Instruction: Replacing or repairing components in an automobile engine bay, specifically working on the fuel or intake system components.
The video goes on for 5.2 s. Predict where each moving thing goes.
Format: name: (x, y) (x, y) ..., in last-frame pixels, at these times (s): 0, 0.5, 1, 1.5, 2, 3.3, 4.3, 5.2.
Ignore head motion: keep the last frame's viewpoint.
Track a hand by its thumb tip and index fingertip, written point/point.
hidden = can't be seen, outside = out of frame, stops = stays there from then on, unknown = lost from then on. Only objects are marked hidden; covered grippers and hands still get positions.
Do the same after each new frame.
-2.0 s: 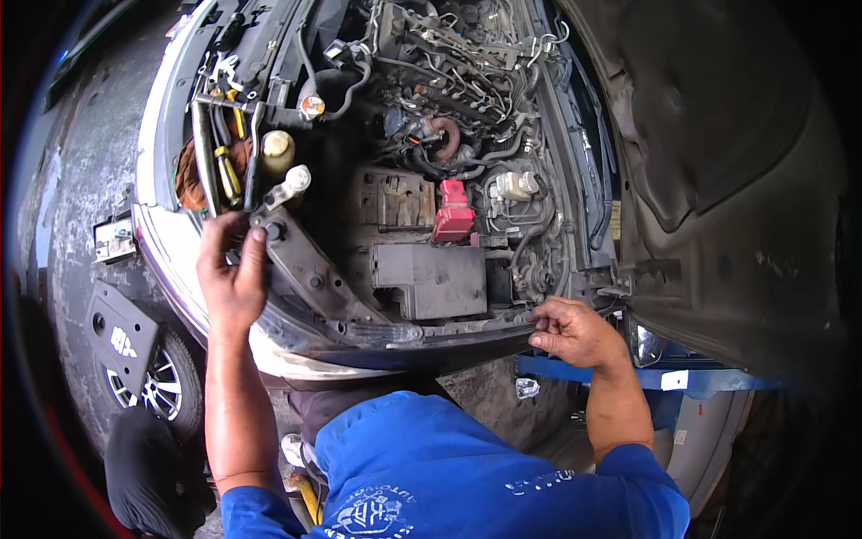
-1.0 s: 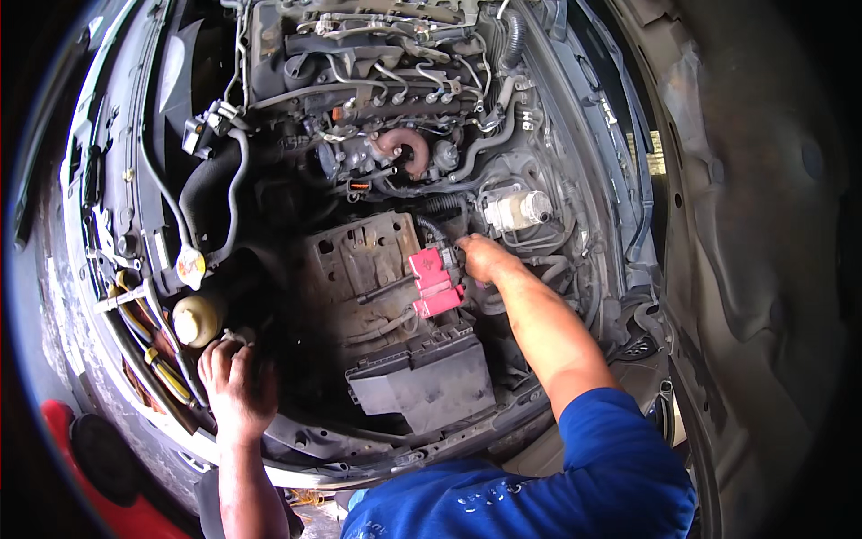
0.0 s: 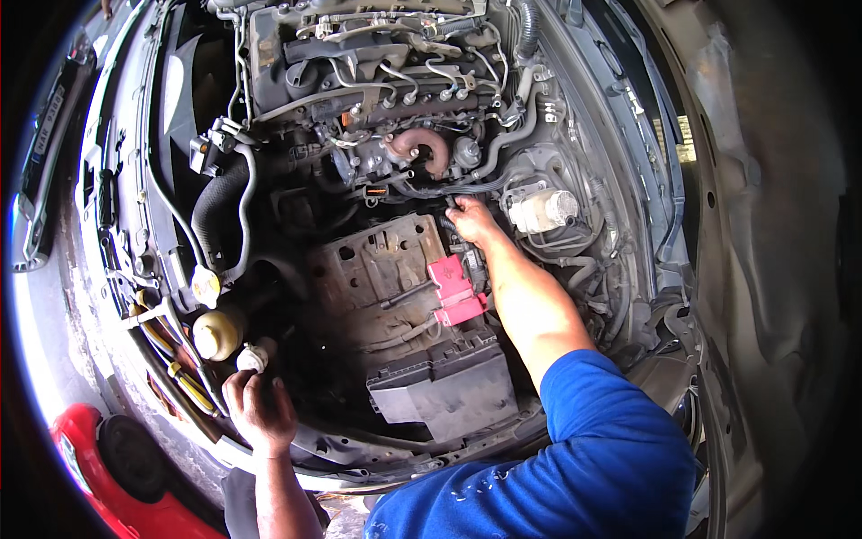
yellow-handled pliers: (151, 330) (151, 330) (151, 330) (151, 330) (151, 330) (151, 330) (151, 330) (40, 330)
left hand: (273, 382)/(260, 375) (267, 384)/(255, 375) (273, 378)/(262, 371) (268, 385)/(257, 377) (267, 384)/(256, 376) (267, 390)/(252, 381) (126, 292)/(114, 295) unknown
right hand: (446, 207)/(452, 199) (451, 217)/(455, 206) (471, 175)/(471, 180) (463, 176)/(461, 177) (459, 169)/(456, 173) (454, 160)/(453, 162) (456, 210)/(455, 197) (463, 249)/(459, 231)

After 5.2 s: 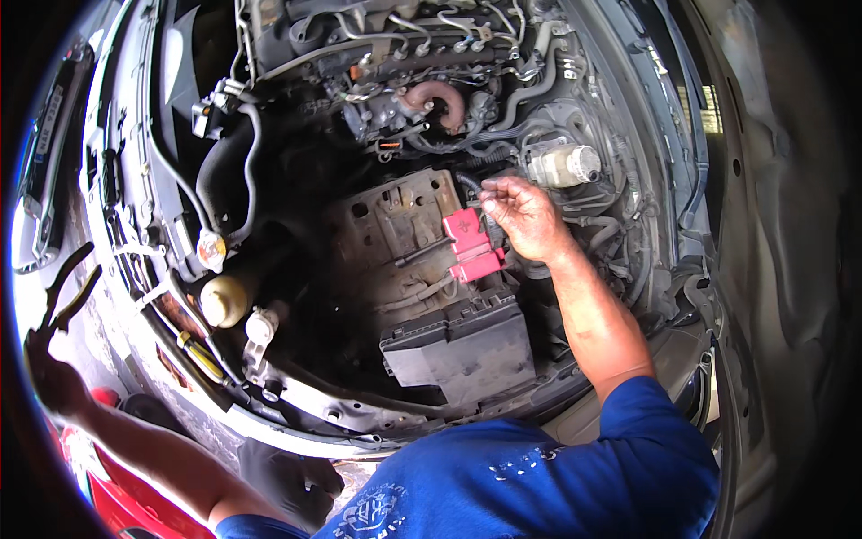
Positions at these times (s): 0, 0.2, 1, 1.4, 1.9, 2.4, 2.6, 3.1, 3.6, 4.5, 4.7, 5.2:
yellow-handled pliers: (58, 307) (100, 263) (483, 109) (482, 122) (475, 138) (481, 137) (478, 136) (481, 131) (483, 127) (473, 134) (485, 127) (483, 130)
right hand: (490, 203)/(486, 185) (487, 200)/(486, 185) (483, 128)/(493, 103) (481, 160)/(478, 147) (476, 175)/(476, 176) (458, 154)/(478, 163) (452, 153)/(485, 163) (468, 134)/(458, 149) (469, 127)/(460, 142) (462, 160)/(483, 151) (481, 156)/(493, 138) (486, 160)/(490, 153)

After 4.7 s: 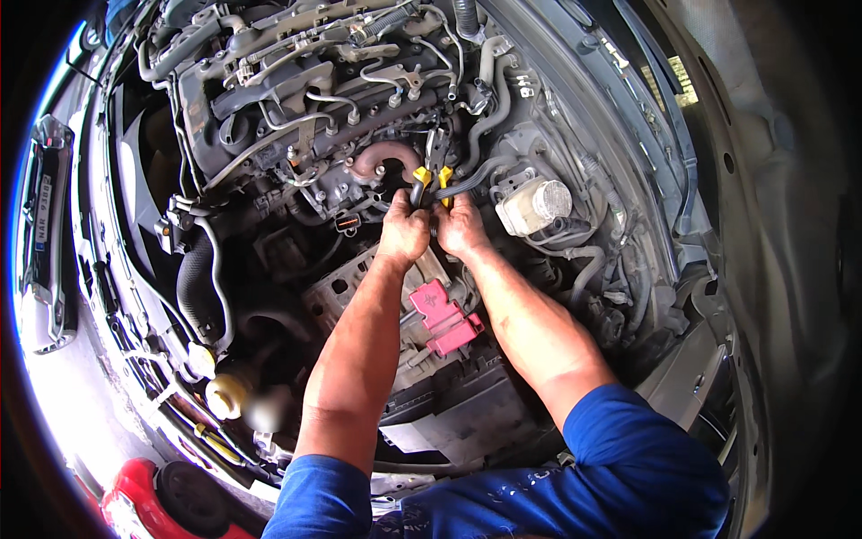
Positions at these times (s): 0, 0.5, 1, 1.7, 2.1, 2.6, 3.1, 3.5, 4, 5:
yellow-handled pliers: (432, 175) (432, 178) (432, 174) (430, 171) (429, 171) (441, 153) (134, 293) (170, 445) (175, 403) (179, 428)
left hand: (423, 217)/(422, 206) (414, 209)/(403, 185) (420, 199)/(403, 169) (426, 218)/(404, 169) (427, 215)/(406, 170) (422, 184)/(415, 169) (172, 329)/(157, 293) (179, 439)/(167, 436) (197, 428)/(172, 418) (271, 504)/(261, 508)
right hand: (436, 206)/(445, 182) (443, 208)/(447, 198) (442, 208)/(446, 198) (423, 206)/(415, 200) (423, 204)/(417, 201) (438, 204)/(445, 186) (427, 246)/(429, 226) (438, 124)/(424, 96) outside (405, 449)/(376, 432)

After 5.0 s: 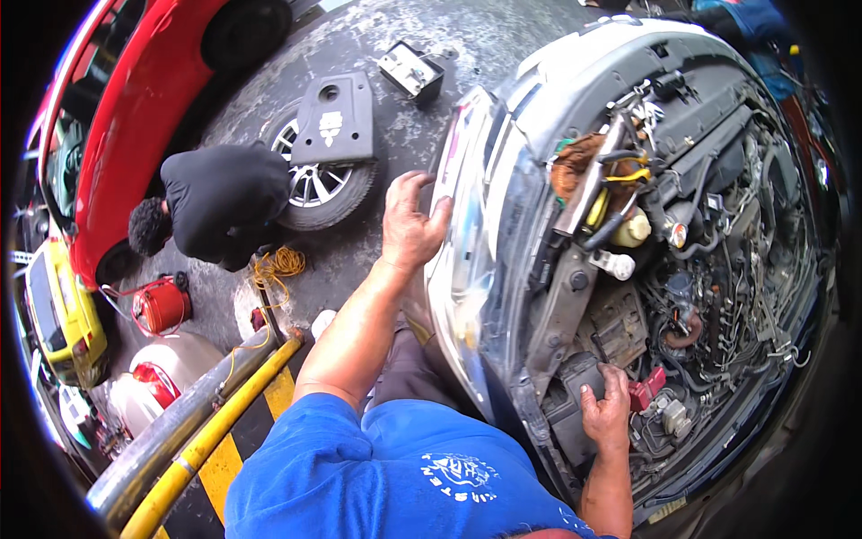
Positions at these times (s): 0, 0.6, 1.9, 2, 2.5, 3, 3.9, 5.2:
bent metal fuel pipe: (408, 67) (408, 67) (408, 67) (408, 67) (408, 67) (408, 67) (421, 63) (289, 186)
left hand: (445, 205)/(430, 182) (318, 340)/(312, 340) (250, 303)/(248, 303) (245, 298)/(243, 300) (258, 252)/(258, 255) (243, 219)/(239, 223) (248, 208)/(245, 214) (257, 211)/(260, 203)
right hand: (587, 388)/(604, 365) (536, 394)/(563, 369) (566, 376)/(580, 373) (523, 319)/(550, 307) (413, 87)/(424, 88) (402, 94)/(414, 96) (413, 80)/(413, 79) (308, 235)/(318, 216)

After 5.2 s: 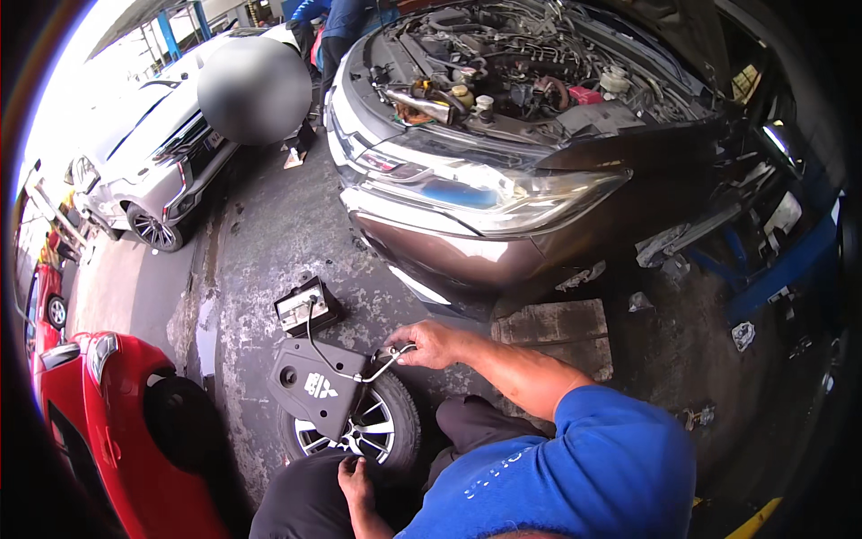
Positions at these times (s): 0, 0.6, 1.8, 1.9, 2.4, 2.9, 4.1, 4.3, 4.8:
bent metal fuel pipe: (346, 375) (558, 367) (723, 198) (733, 181) (752, 157) (748, 147) (701, 123) (699, 126) (700, 137)
long metal socket wrench: (420, 104) (420, 104) (420, 104) (420, 104) (420, 104) (420, 104) (424, 106) (422, 110) (443, 81)
left hand: (360, 456)/(354, 452) (552, 340)/(547, 339) (713, 168)/(711, 170) (719, 155)/(717, 153) (734, 127)/(734, 123) (677, 126)/(664, 112) (403, 114)/(405, 124) (395, 123)/(403, 123) (408, 90)/(419, 97)
right hand: (404, 361)/(390, 344) (617, 364)/(614, 345) (755, 217)/(761, 217) (764, 202)/(770, 200) (774, 174)/(781, 173) (770, 150)/(773, 143) (738, 122)/(739, 114) (735, 123)/(736, 115) (735, 133)/(737, 125)

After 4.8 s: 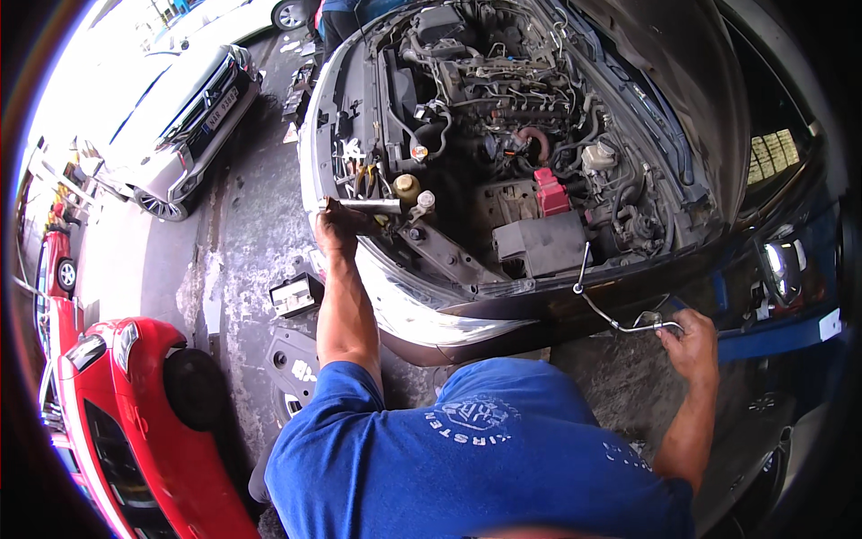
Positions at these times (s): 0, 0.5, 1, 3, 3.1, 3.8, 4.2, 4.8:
bent metal fuel pipe: (614, 325) (610, 330) (611, 327) (674, 353) (678, 356) (685, 366) (682, 374) (741, 394)
orange-brown rag: (353, 220) (352, 223) (368, 229) (623, 321) (624, 319) (673, 320) (685, 330) (672, 355)
green-handled screwdriver: hidden hidden hidden (654, 289) (657, 294) (699, 284) (702, 309) (691, 326)
long metal socket wrench: (366, 206) (339, 224) (345, 198) hidden hidden hidden hidden hidden
left hand: (339, 204)/(352, 206) (341, 214)/(347, 212) (377, 229)/(378, 217) (660, 296)/(642, 295) (663, 301)/(644, 296) (701, 287)/(691, 299) (699, 317)/(692, 313) (695, 329)/(688, 340)
right hand: (663, 334)/(674, 322) (659, 331)/(669, 319) (659, 334)/(670, 325) (698, 376)/(709, 373) (700, 379)/(710, 377) (701, 388)/(705, 385) (694, 396)/(695, 398) (735, 409)/(726, 408)

